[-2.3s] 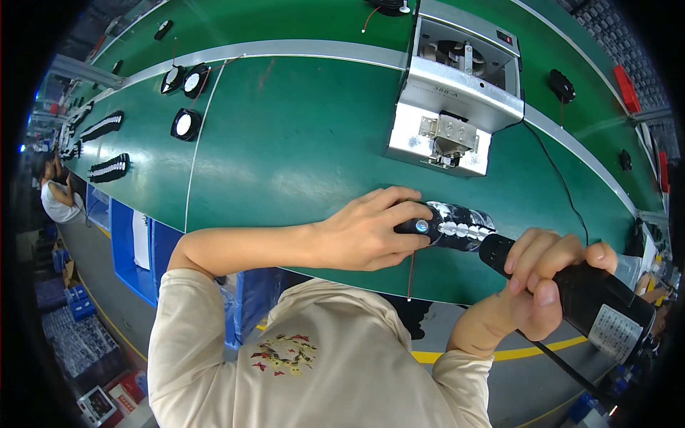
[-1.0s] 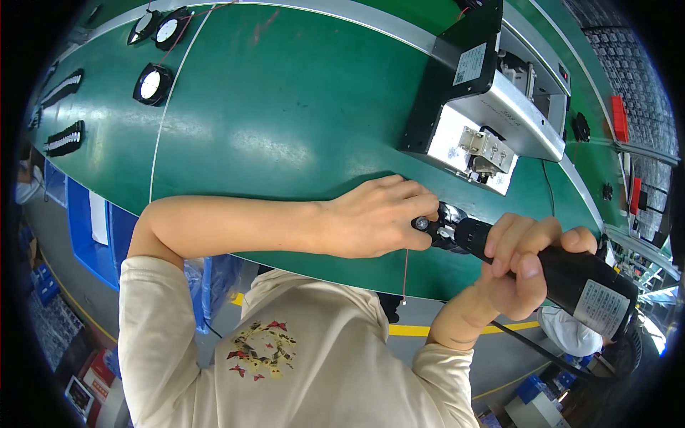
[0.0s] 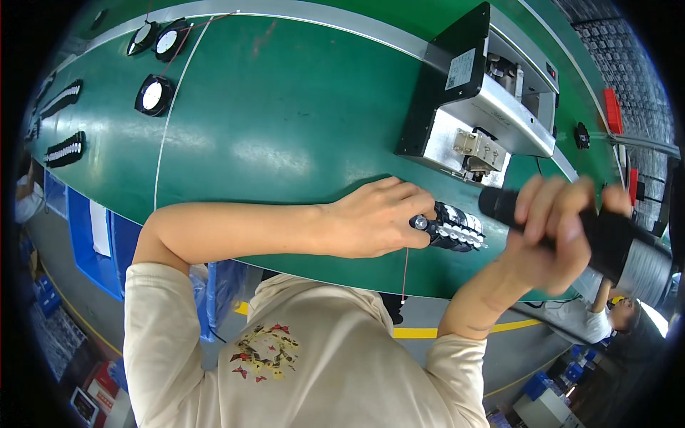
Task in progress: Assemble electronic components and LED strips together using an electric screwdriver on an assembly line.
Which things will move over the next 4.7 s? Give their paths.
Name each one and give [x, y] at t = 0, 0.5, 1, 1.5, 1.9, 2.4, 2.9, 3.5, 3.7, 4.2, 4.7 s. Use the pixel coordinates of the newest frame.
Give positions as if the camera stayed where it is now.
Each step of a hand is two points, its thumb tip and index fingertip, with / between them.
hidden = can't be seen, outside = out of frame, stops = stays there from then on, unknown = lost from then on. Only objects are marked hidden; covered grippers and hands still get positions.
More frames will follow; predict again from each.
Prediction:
black electric screwdriver: [583, 235] [520, 311] [557, 318] [576, 303] [576, 302] [577, 310] [579, 306] [580, 315] [595, 298] [600, 188] [552, 266]
black oval module with red wire: [421, 220] [421, 222] [418, 225] [471, 4] stops
black oval module with red wire: hidden hidden hidden hidden outside [370, 68] [405, 203] [446, 233] [445, 231] [426, 225] [423, 225]
left hand: [403, 245]/[410, 241] [400, 249]/[410, 245] [399, 244]/[417, 239] outside outside [295, 58]/[293, 58] [350, 205]/[365, 196] [408, 243]/[428, 243] [414, 247]/[425, 243] [402, 246]/[415, 245] [403, 249]/[414, 246]
right hand: [567, 225]/[610, 187] [484, 298]/[533, 288] [543, 330]/[610, 294] [565, 307]/[610, 271] [555, 311]/[601, 293] [547, 308]/[595, 283] [548, 299]/[605, 269] [545, 317]/[609, 284] [587, 307]/[640, 255] [584, 162]/[609, 121] [532, 260]/[582, 231]

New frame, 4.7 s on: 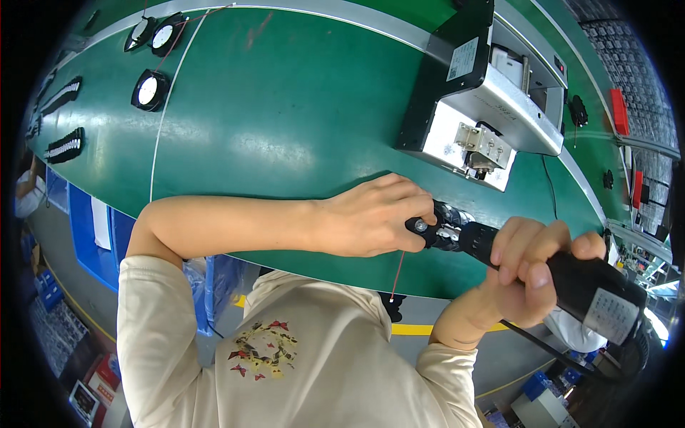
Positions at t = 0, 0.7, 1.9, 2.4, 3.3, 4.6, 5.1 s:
black electric screwdriver: [557, 274] [595, 269] [510, 323] [573, 324] [580, 315] [592, 303] [608, 209]
black oval module with red wire: [422, 224] [422, 222] [422, 224] [367, 217] outside hidden hidden
black oval module with red wire: hidden hidden hidden hidden [318, 21] [439, 231] [427, 226]
left hand: [402, 248]/[413, 245] [404, 248]/[414, 244] [393, 255]/[410, 250] [348, 222]/[384, 218] outside [410, 249]/[428, 248] [401, 242]/[413, 242]
right hand: [535, 267]/[590, 238] [599, 258]/[650, 217] [475, 304]/[521, 302] [570, 351]/[622, 330] [557, 315]/[606, 290] [586, 324]/[637, 280] [609, 205]/[644, 146]

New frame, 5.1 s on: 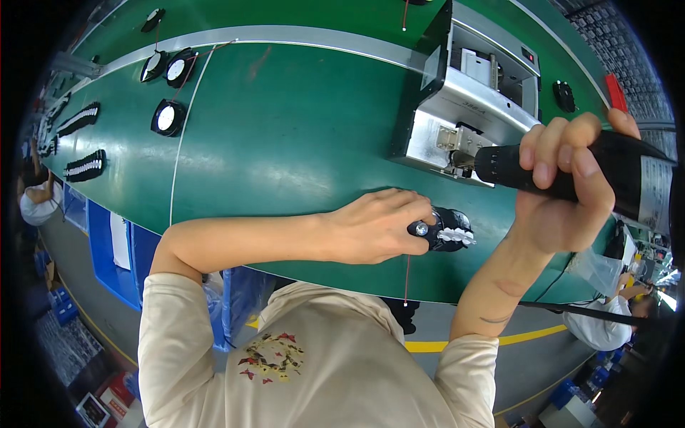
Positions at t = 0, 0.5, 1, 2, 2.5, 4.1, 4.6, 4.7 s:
black electric screwdriver: [583, 171] [559, 262] [527, 267] [547, 264] [507, 298] [576, 284] [581, 300] [580, 306]
black oval module with red wire: [422, 226] [424, 229] [424, 230] [433, 227] [433, 229] outside stops
black oval module with red wire: [152, 19] hidden hidden hidden hidden [301, 138] [372, 198] [420, 232]
left hand: [402, 246]/[414, 245] [403, 249]/[422, 248] [407, 253]/[421, 251] [405, 245]/[419, 242] [404, 250]/[418, 245] [304, 99]/[303, 98] [355, 215]/[377, 203] [396, 243]/[416, 237]
right hand: [583, 167]/[608, 97] [547, 274]/[602, 226] [492, 259]/[538, 238] [541, 267]/[598, 225] [463, 298]/[519, 279] [568, 283]/[613, 240] [563, 296]/[619, 257] [558, 298]/[620, 261]

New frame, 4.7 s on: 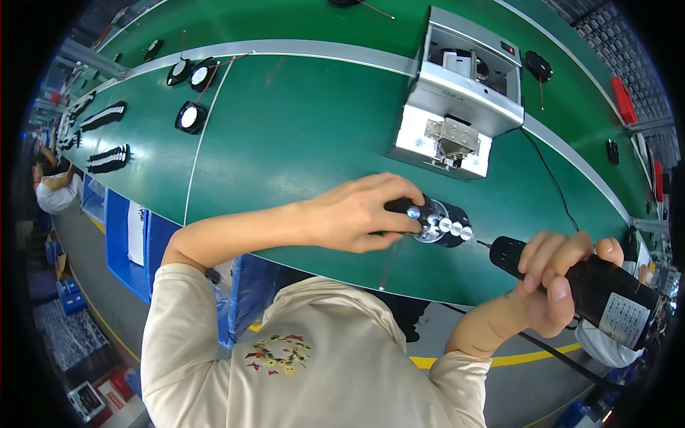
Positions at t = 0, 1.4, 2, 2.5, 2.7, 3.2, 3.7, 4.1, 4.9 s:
black electric screwdriver: [580, 285] [529, 190] [512, 211] [530, 180] [548, 128] [511, 228] [482, 253] [560, 269] [576, 202]
black oval module with red wire: [408, 212] [419, 214] [417, 214] [420, 214] [417, 214] [420, 215] [418, 214] [405, 215] [316, 23]
left hand: [395, 237]/[413, 230] [403, 239]/[415, 242] [405, 244]/[416, 239] [407, 243]/[420, 236] [404, 242]/[418, 237] [406, 242]/[419, 238] [396, 251]/[416, 243] [390, 240]/[413, 231] [124, 159]/[110, 161]
right hand: [555, 277]/[619, 231] [527, 221]/[568, 155] [484, 213]/[533, 183] [529, 193]/[573, 135] [553, 120]/[578, 65] [513, 243]/[557, 190] [455, 258]/[498, 237] [566, 284]/[630, 214] [270, 277]/[217, 186]

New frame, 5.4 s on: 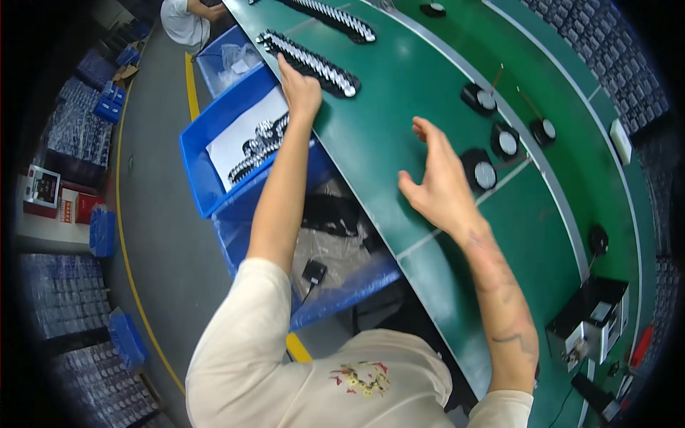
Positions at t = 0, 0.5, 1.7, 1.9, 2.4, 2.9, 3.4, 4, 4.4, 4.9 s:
black oval module with red wire: [544, 131] [544, 131] [544, 131] [574, 185] [531, 186] [525, 190] stops
long stack of black and silver plates: [310, 64] [309, 66] [492, 298] [495, 319] [508, 340] [505, 337] [515, 346] [518, 355] [531, 372] [531, 365]
left hand: [303, 78]/[278, 56] [296, 72]/[276, 65] [496, 116]/[504, 92] [559, 188]/[577, 152] [513, 191]/[543, 173] [490, 381]/[524, 367] [507, 377]/[533, 366] [493, 362]/[536, 348] [493, 336]/[533, 320] [490, 331]/[538, 309]
right hand: [409, 173]/[421, 122] [329, 102]/[352, 69] [494, 342]/[528, 319] [493, 361]/[525, 336] outside [516, 390]/[550, 365] [509, 382]/[543, 357] [510, 387]/[541, 365] [527, 401]/[554, 384] [529, 409]/[555, 391]

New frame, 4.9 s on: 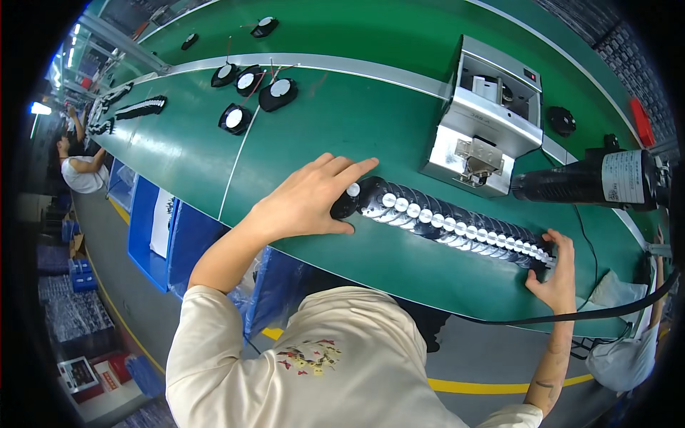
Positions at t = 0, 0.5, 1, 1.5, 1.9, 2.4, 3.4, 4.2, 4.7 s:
black electric screwdriver: [589, 180] [589, 180] [589, 180] [589, 180] [588, 160] [592, 220] [566, 175] [510, 190] [463, 168]
black oval module with red wire: [264, 27] [264, 27] [264, 27] outside [365, 210] [384, 203] [414, 208] [417, 216] [418, 216]
long stack of black and silver plates: [452, 224] [456, 226] [487, 237] stops
left hand: [345, 220]/[373, 160] [360, 221]/[401, 153] [310, 55]/[304, 24] outside [368, 191]/[371, 190] [378, 233]/[391, 221] [409, 239]/[413, 233] [408, 245]/[416, 238] [408, 245]/[417, 239]
right hand: [537, 273]/[550, 231] [541, 274]/[554, 233] [580, 287]/[600, 245] [474, 330]/[536, 280] [554, 158]/[596, 135] [574, 225]/[600, 182] [599, 182]/[615, 124] [515, 195]/[563, 154] [456, 189]/[486, 149]

